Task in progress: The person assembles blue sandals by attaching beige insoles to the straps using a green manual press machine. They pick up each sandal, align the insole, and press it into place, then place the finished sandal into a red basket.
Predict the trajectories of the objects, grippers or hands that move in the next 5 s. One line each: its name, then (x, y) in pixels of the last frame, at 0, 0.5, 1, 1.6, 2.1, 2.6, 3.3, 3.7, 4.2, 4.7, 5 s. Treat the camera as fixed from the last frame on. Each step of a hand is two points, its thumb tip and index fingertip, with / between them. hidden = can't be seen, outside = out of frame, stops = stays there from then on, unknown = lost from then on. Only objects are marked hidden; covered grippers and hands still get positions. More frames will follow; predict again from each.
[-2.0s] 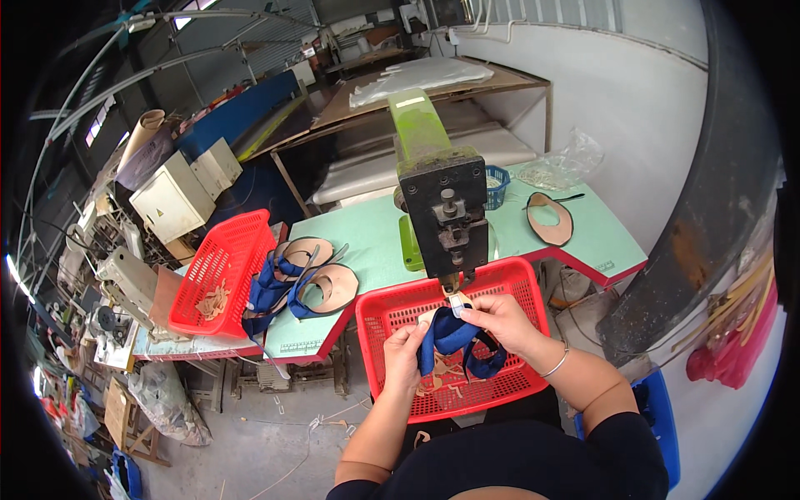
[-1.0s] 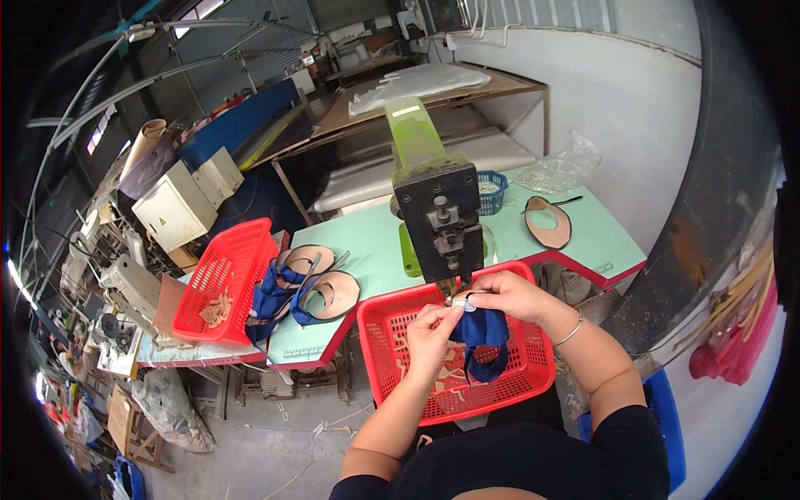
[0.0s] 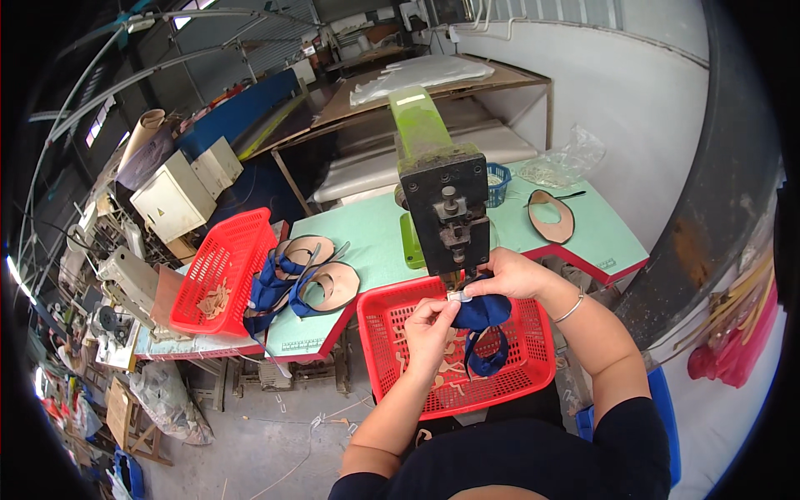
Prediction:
blue sandal upper with beige lining: (480, 310) (456, 316) (473, 318) (477, 315) (466, 319) (470, 349) (469, 346) (482, 337) (475, 348) (474, 349) (485, 329)
left hand: (455, 305)/(455, 308) (448, 295)/(440, 297) (446, 310)/(440, 312) (458, 303)/(458, 307) (437, 305)/(437, 309) (458, 344)/(460, 336) (456, 333)/(461, 337) (467, 339)/(470, 341) (456, 344)/(454, 338) (461, 336)/(463, 330) (469, 319)/(467, 318)
right hand: (467, 293)/(463, 283) (471, 309)/(473, 304) (473, 294)/(474, 294) (486, 295)/(485, 295) (467, 298)/(470, 294) (459, 335)/(470, 320) (473, 328)/(472, 321) (470, 366)/(466, 358) (479, 349)/(471, 332) (492, 348)/(481, 339) (499, 325)/(498, 323)

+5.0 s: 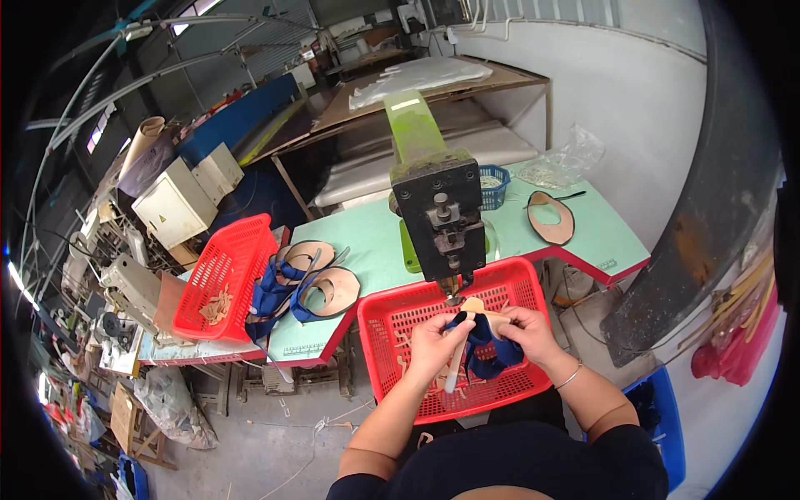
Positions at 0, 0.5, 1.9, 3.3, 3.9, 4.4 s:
blue sandal upper with beige lining: (485, 332) (487, 319) (476, 314) (445, 363) (328, 270) (333, 284)
blue sandal upper with beige lining: (484, 365) (484, 365) (484, 365) (484, 365) (487, 351) (477, 341)
left hand: (468, 323)/(467, 322) (459, 305)/(462, 313) (436, 314)/(431, 299) (416, 340)/(416, 323) (342, 289)/(318, 274) (467, 340)/(475, 336)
right hand: (499, 328)/(497, 326) (503, 306)/(501, 309) (475, 301)/(477, 299) (465, 357)/(459, 359) (500, 341)/(511, 318) (485, 335)/(481, 323)

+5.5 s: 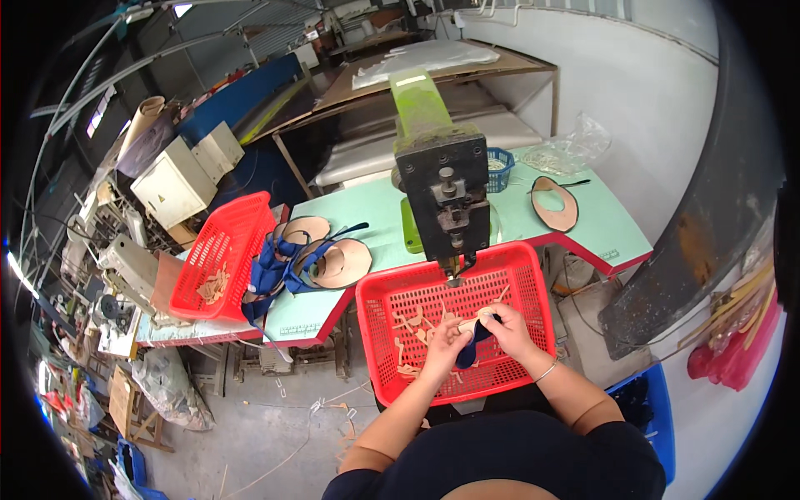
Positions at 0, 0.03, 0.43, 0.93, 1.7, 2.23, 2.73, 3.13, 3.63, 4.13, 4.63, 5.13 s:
blue sandal upper with beige lining: (471, 339) (470, 339) (475, 341) (478, 314) (465, 304) (451, 300) (466, 302) (460, 304) (432, 307) (414, 301) (404, 314) (402, 319)
left hand: (466, 336)/(462, 326) (466, 334)/(463, 322) (464, 334)/(465, 327) (472, 306)/(469, 305) (441, 300)/(439, 304) (447, 309)/(442, 311) (460, 296)/(454, 298) (450, 299)/(447, 302) (420, 289)/(419, 293) (418, 267)/(417, 270) (408, 285)/(407, 287) (417, 345)/(417, 336)
right hand: (485, 317)/(482, 315) (485, 317)/(481, 314) (491, 308)/(478, 311) (506, 280)/(497, 275) (475, 269)/(473, 270) (481, 275)/(477, 269) (489, 261)/(487, 262) (479, 263)/(478, 264) (464, 278)/(458, 269) (463, 284)/(467, 284) (456, 294)/(462, 292) (467, 334)/(470, 332)

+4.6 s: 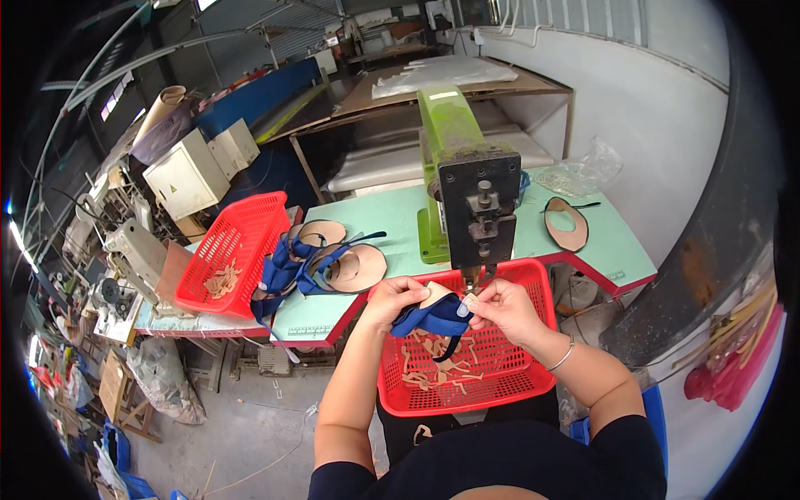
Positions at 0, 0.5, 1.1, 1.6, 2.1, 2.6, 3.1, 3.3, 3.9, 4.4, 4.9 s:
blue sandal upper with beige lining: (432, 315) (436, 324) (448, 357) (467, 365) (470, 367) (489, 355) (470, 338) (449, 333) (460, 346) (465, 340) (467, 327)
left hand: (427, 291)/(425, 293) (430, 351)/(432, 342) (449, 365)/(442, 345) (457, 358)/(458, 349) (458, 341)/(460, 338) (492, 364)/(485, 329) (460, 311)/(469, 304) (469, 316)/(478, 305) (436, 336)/(454, 326) (452, 328)/(460, 311) (470, 307)/(458, 300)
right hand: (474, 303)/(479, 301) (480, 343)/(484, 341) (469, 341)/(473, 335) (472, 337)/(475, 333) (469, 348)/(469, 346) (496, 303)/(493, 304) (489, 277)/(489, 278) (482, 272)/(480, 268) (486, 317)/(476, 324) (482, 320)/(479, 316) (482, 299)/(478, 297)

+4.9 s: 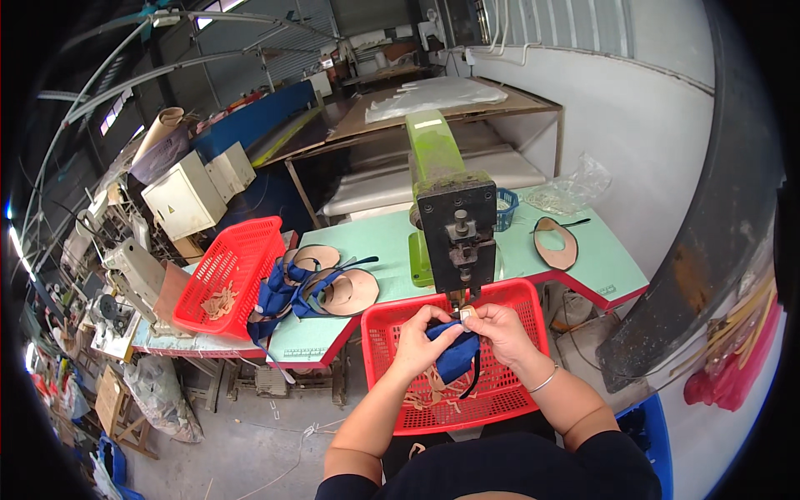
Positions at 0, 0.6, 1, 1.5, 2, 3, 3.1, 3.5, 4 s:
blue sandal upper with beige lining: (455, 347) (456, 352) (475, 343) (464, 346) (470, 343) (457, 333) (465, 335) stops
left hand: (457, 329)/(446, 321) (451, 329)/(447, 324) (464, 323)/(465, 323) (462, 318)/(460, 321) (461, 321)/(460, 324) (447, 318)/(445, 320) (447, 321)/(447, 322) (455, 324)/(455, 322) (439, 328)/(439, 327)
right hand: (469, 320)/(465, 318) (462, 321)/(468, 316) (478, 331)/(476, 324) (476, 341)/(475, 339) (483, 330)/(486, 331) (470, 326)/(474, 318) (472, 323)/(476, 316) (479, 319)/(479, 311) (472, 320)/(477, 312)

